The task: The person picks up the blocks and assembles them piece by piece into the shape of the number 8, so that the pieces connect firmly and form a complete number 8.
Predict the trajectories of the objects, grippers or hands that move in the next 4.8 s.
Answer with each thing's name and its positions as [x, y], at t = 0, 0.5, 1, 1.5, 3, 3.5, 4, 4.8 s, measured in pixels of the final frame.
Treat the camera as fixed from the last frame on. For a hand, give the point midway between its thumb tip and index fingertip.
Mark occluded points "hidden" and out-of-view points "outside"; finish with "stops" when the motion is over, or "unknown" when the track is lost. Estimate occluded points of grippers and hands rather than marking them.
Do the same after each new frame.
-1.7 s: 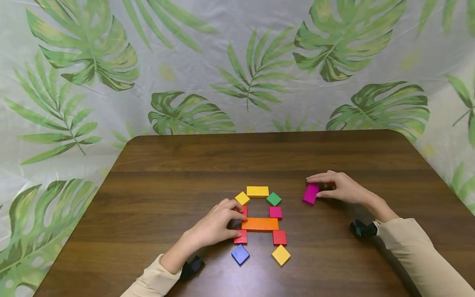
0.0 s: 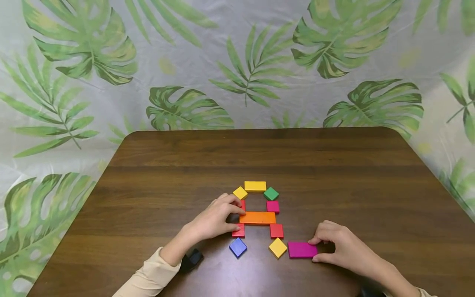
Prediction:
magenta rectangular block: [303, 250] [297, 265] [288, 279] [262, 271] [259, 259] stops
right hand: [312, 253] [307, 267] [298, 278] [274, 274] [274, 247] stops

